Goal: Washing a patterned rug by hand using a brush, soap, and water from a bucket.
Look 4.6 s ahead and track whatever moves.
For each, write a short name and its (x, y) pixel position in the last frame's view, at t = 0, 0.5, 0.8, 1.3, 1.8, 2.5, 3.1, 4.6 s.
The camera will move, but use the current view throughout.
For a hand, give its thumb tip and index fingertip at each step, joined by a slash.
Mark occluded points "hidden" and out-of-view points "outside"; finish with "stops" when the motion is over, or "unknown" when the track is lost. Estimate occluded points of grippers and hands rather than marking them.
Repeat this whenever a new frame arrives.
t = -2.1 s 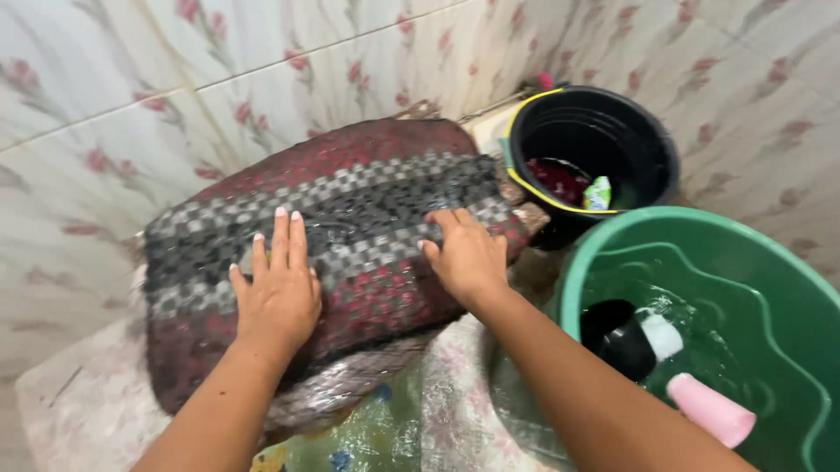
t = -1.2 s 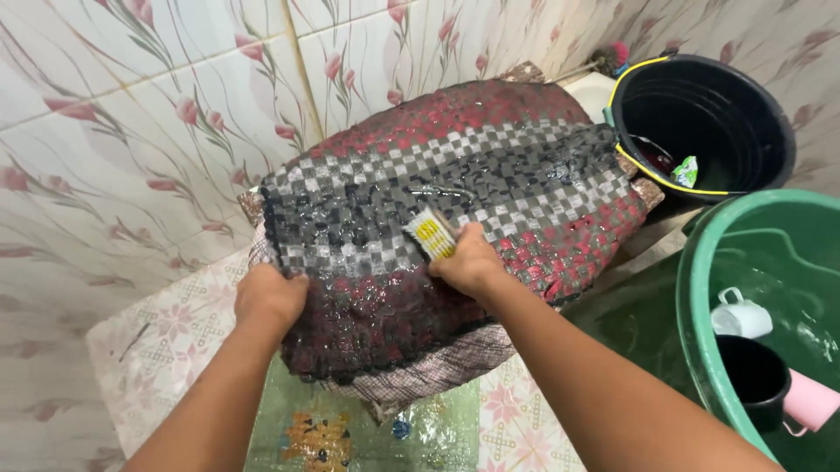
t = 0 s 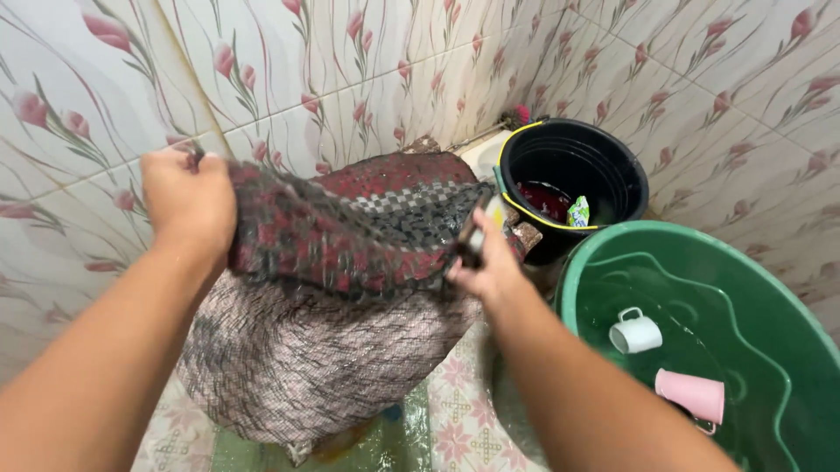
red, grey and black woven rug: (367, 229) (365, 169) (371, 193) (365, 261) (355, 288) (370, 263) stops
scrub brush with yellow and white bristles: (486, 223) outside outside (421, 158) (464, 229) (477, 208) (461, 232) (463, 223)
left hand: (212, 157)/(200, 161) (168, 82)/(171, 99) (112, 103)/(125, 125) (236, 207)/(179, 217) (366, 270)/(316, 239) (406, 278)/(368, 238) (418, 290)/(392, 250) (593, 308)/(603, 262)
right hand: (475, 214)/(470, 230) outside outside (411, 173)/(423, 178) (456, 242)/(484, 232) (476, 227)/(502, 208) (456, 248)/(484, 219) (610, 400)/(599, 387)

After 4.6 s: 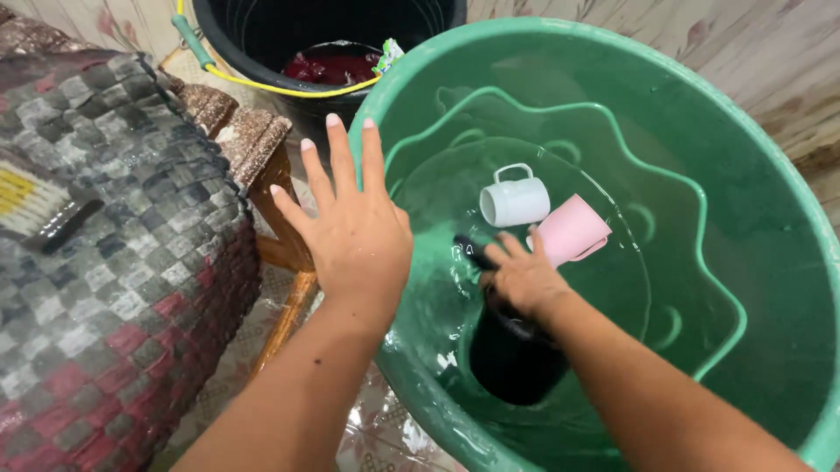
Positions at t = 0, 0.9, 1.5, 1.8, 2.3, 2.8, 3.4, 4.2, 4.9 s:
black plastic water dipper: (516, 347) (453, 285) (424, 107) outside outside outside (498, 178) (466, 242) outside
left hand: (393, 214)/(366, 125) (412, 201)/(380, 124) (194, 203)/(116, 104) outside outside outside (341, 184)/(296, 105) (372, 210)/(336, 142) outside
right hand: (497, 309)/(480, 296) (463, 305)/(473, 303) (448, 160)/(421, 178) (135, 37)/(227, 26) outside outside (507, 233)/(520, 216) (497, 276)/(480, 298) outside

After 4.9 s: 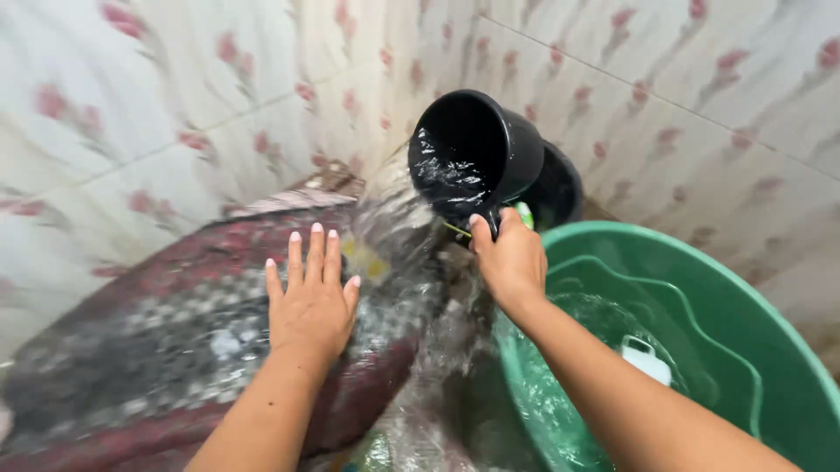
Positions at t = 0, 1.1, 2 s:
black plastic water dipper: (474, 157) (382, 75) (577, 311)
left hand: (355, 280)/(332, 230) (283, 265)/(268, 225) (306, 274)/(285, 219)
right hand: (476, 217)/(488, 231) (401, 192)/(426, 180) (595, 295)/(620, 310)

